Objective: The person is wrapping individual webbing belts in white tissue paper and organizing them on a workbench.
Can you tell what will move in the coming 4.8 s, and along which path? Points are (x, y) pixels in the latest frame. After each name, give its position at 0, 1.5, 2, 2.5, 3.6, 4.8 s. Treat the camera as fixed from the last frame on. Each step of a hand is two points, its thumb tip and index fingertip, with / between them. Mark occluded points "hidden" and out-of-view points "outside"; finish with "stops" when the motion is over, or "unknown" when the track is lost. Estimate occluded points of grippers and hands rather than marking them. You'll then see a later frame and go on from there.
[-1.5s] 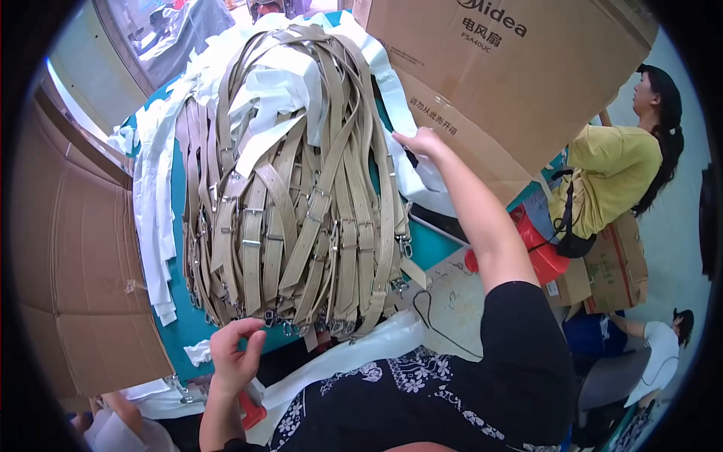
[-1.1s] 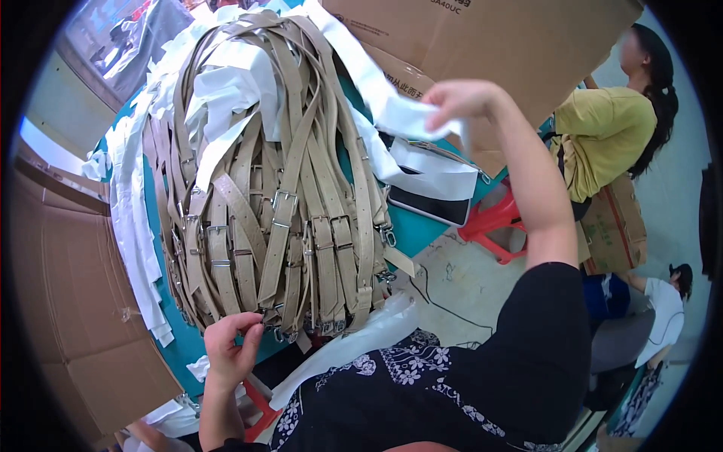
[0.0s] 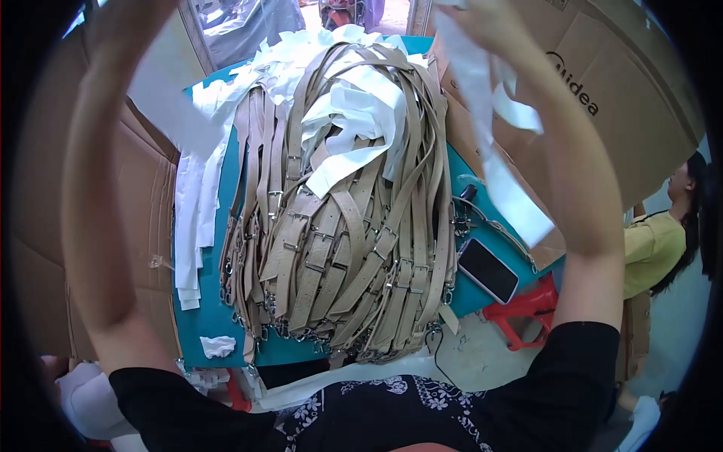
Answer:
bundle of white tissue sleeves: (477, 90) (381, 50) (613, 137) (280, 435) (322, 394) (396, 416)
left hand: outside (343, 38)/outside outside (160, 420)/(154, 401) (390, 428)/(379, 409) (375, 447)/(382, 434)
right hand: (438, 9)/(455, 1) outside unknown

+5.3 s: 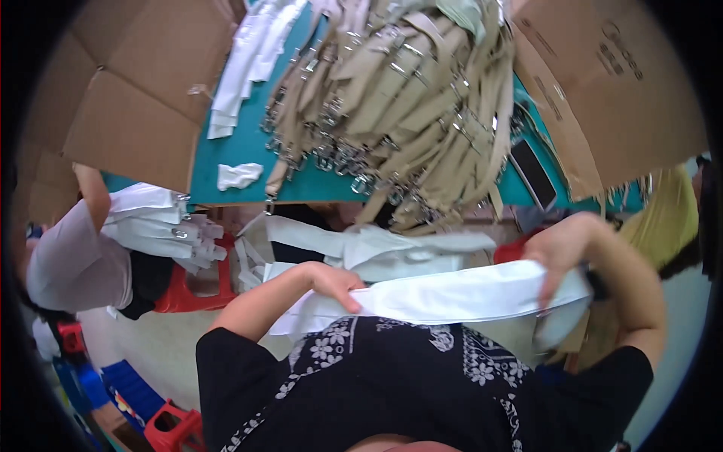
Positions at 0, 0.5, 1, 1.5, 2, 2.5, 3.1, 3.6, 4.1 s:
bundle of white tissue sleeves: (441, 296) (390, 130) outside (254, 1) (243, 68) stops
white tissue sleeve: hidden hidden hidden hidden hidden hidden hidden (367, 272) (253, 296)
left hand: (354, 322)/(361, 312) (238, 295)/(249, 274) (238, 17)/(245, 17) (266, 20)/(253, 8) (234, 17)/(236, 19) (246, 70)/(242, 56) (327, 256)/(323, 231) (365, 288)/(358, 261) (136, 267)/(166, 239)
right hand: (541, 312)/(529, 301) outside outside outside (429, 2)/outside (473, 57)/(473, 54) (433, 258)/(433, 233) (386, 269)/(369, 249) (416, 280)/(410, 271)

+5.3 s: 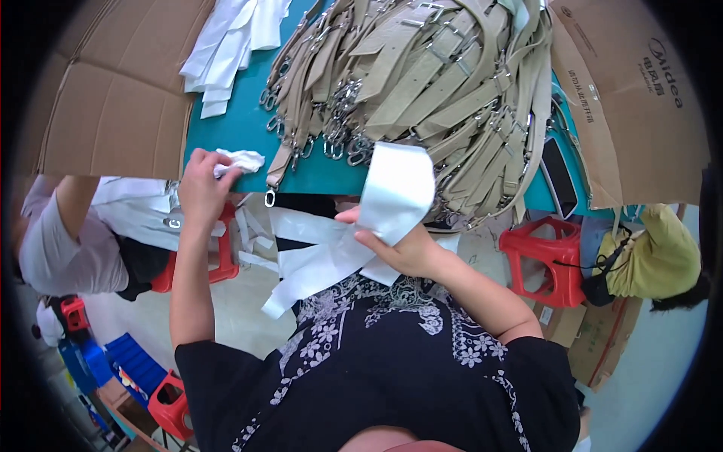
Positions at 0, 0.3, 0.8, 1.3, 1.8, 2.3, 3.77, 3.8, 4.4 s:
white tissue sleeve: (378, 215) (368, 215) (339, 227) (376, 222) (382, 217) (383, 233) (414, 221) (414, 220) (384, 222)
beige belt with metal clasps: hidden hidden (474, 108) (504, 102) (533, 116) (537, 132) (516, 135) (512, 136) (468, 138)
left hand: (243, 172)/(232, 164) (348, 172)/(370, 198) (343, 201)/(343, 195) (398, 201)/(396, 195) (409, 199)/(405, 196) (414, 211)/(413, 203) (433, 193)/(437, 194) (433, 190)/(438, 192) (391, 193)/(400, 181)
right hand: (359, 237)/(345, 222) (353, 254)/(337, 241) (509, 115)/(502, 102) (528, 72)/(521, 86) (558, 108)/(537, 90) (567, 109)/(544, 93) (510, 143)/(501, 127) (496, 153)/(487, 136) (445, 161)/(425, 157)

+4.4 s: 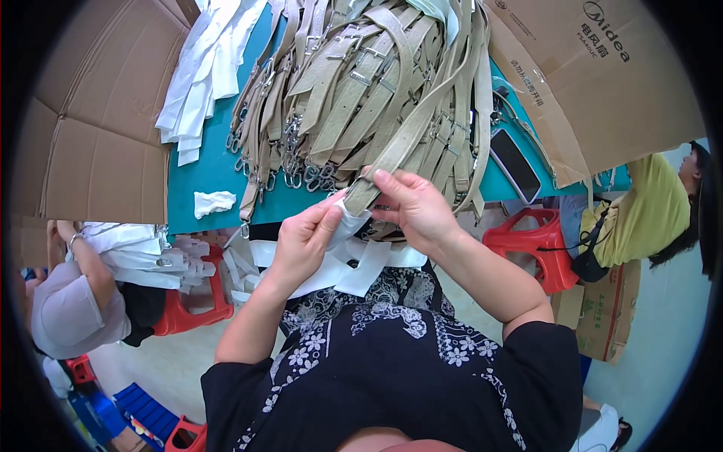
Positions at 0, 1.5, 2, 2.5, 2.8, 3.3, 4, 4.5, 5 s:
white tissue sleeve: (339, 235) (189, 264) (260, 257) (274, 244) (266, 242) (268, 242) (289, 251) (388, 306) (397, 284)
beige belt with metal clasps: (401, 147) (260, 151) (376, 155) (321, 155) (325, 152) (320, 189) (332, 229) hidden hidden
white tissue sleeve: hidden hidden hidden hidden hidden hidden hidden (340, 274) (351, 259)
left hand: (339, 209)/(349, 197) (156, 218)/(166, 241) (249, 224)/(262, 237) (258, 211)/(274, 222) (242, 204)/(265, 217) (252, 219)/(261, 234) (275, 220)/(279, 213) (290, 310)/(283, 313) (348, 266)/(342, 269)
right hand: (381, 172)/(366, 172) (301, 79)/(238, 96) (504, 79)/(440, 55) (385, 73)/(322, 75) (295, 141)/(270, 134) (374, 118)/(333, 110) (307, 237)/(293, 214) (513, 254)/(509, 246) (506, 249)/(506, 244)

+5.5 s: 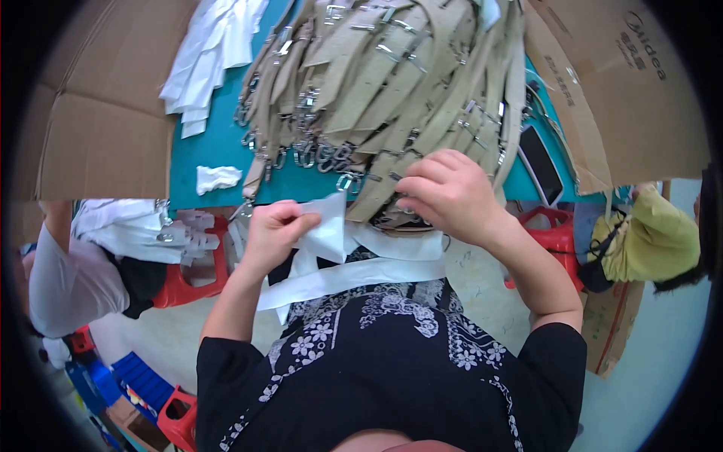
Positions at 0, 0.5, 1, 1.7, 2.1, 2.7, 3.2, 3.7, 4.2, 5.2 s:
white tissue sleeve: (323, 229) (327, 240) (338, 247) (333, 254) (344, 248) (345, 244) (353, 248) (371, 240) (338, 229) (368, 223)
beige belt with metal clasps: hidden hidden hidden (383, 197) (402, 231) (412, 225) (403, 223) (401, 219) (384, 188) (387, 222)
left hand: (313, 222)/(309, 228) (223, 191)/(220, 181) (327, 253)/(332, 246) (328, 251)/(323, 245) (341, 242)/(336, 235) (340, 236)/(335, 231) (347, 248)/(346, 239) (369, 234)/(374, 226) (329, 202)/(335, 202) (386, 245)/(394, 213)
right hand: (410, 207)/(411, 194) (360, 230)/(361, 220) (375, 229)/(374, 214) (413, 191)/(409, 179) (437, 216)/(426, 207) (451, 211)/(436, 205) (438, 212)/(424, 204) (426, 212)/(433, 202) (417, 180)/(422, 160) (426, 228)/(431, 203)

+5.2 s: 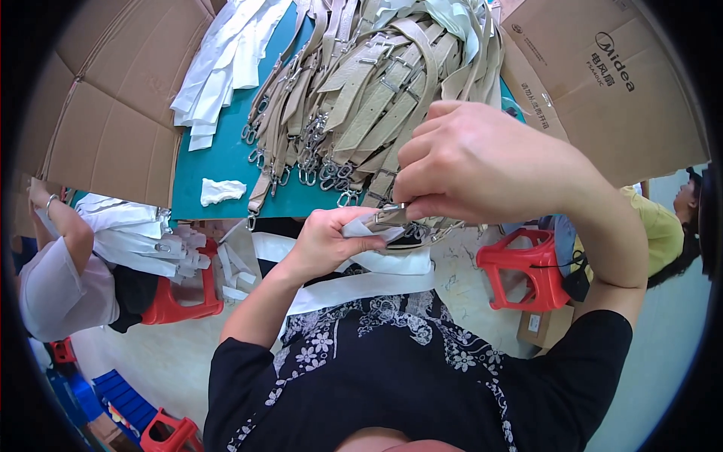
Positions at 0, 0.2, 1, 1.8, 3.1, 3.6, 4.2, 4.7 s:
white tissue sleeve: (367, 229) (370, 229) (388, 222) (299, 139) (338, 214) (322, 227) (283, 237) (278, 242)
beige belt with metal clasps: (392, 215) (386, 219) (435, 160) (472, 68) (478, 104) (373, 178) (315, 204) (338, 205)
left hand: (384, 248)/(390, 219) (395, 242)/(398, 220) (335, 278)/(350, 241) (252, 338)/(237, 318) (184, 360)/(185, 358) (336, 227)/(336, 212) (280, 216)/(290, 226) (275, 226)/(284, 225)
right hand: (425, 218)/(428, 198) (411, 220)/(415, 205) (436, 172)/(424, 168) (468, 18)/(456, 21) (464, 143)/(455, 136) (396, 170)/(395, 153) (326, 206)/(341, 189) (363, 186)/(369, 174)

